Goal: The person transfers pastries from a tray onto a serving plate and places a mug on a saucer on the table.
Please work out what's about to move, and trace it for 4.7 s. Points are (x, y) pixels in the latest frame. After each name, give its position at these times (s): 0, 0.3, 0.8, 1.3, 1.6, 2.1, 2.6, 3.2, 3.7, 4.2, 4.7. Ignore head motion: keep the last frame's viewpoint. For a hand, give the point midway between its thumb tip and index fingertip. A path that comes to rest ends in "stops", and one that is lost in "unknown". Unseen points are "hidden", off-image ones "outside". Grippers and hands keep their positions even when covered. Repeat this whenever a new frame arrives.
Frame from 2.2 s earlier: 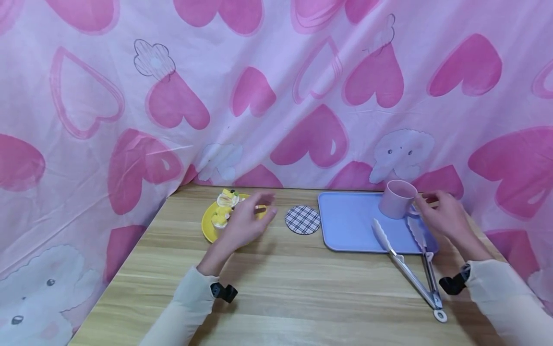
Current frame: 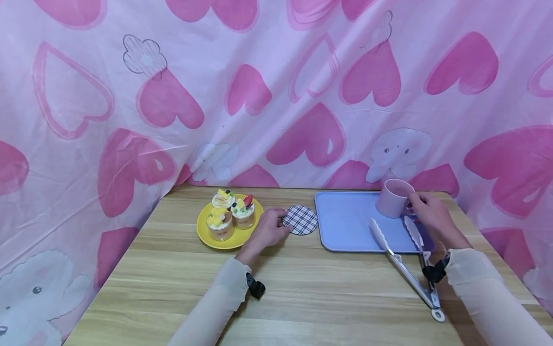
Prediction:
pink mug: (394, 198) (393, 198) (393, 197) (387, 193) (383, 190) (376, 191) (367, 192) (357, 193) (348, 194) (337, 195) (326, 196)

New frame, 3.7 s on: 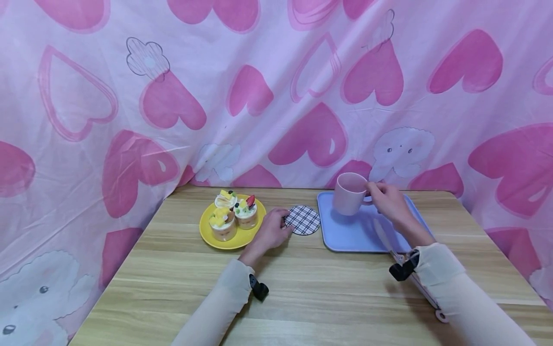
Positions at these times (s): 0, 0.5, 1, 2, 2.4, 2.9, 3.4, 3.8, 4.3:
pink mug: (350, 194) (339, 195) (328, 197) (313, 201) (308, 203) (304, 205) stops
right hand: (367, 187) (357, 190) (347, 192) (332, 197) (327, 199) (323, 201) (323, 202) (322, 201) (317, 199)

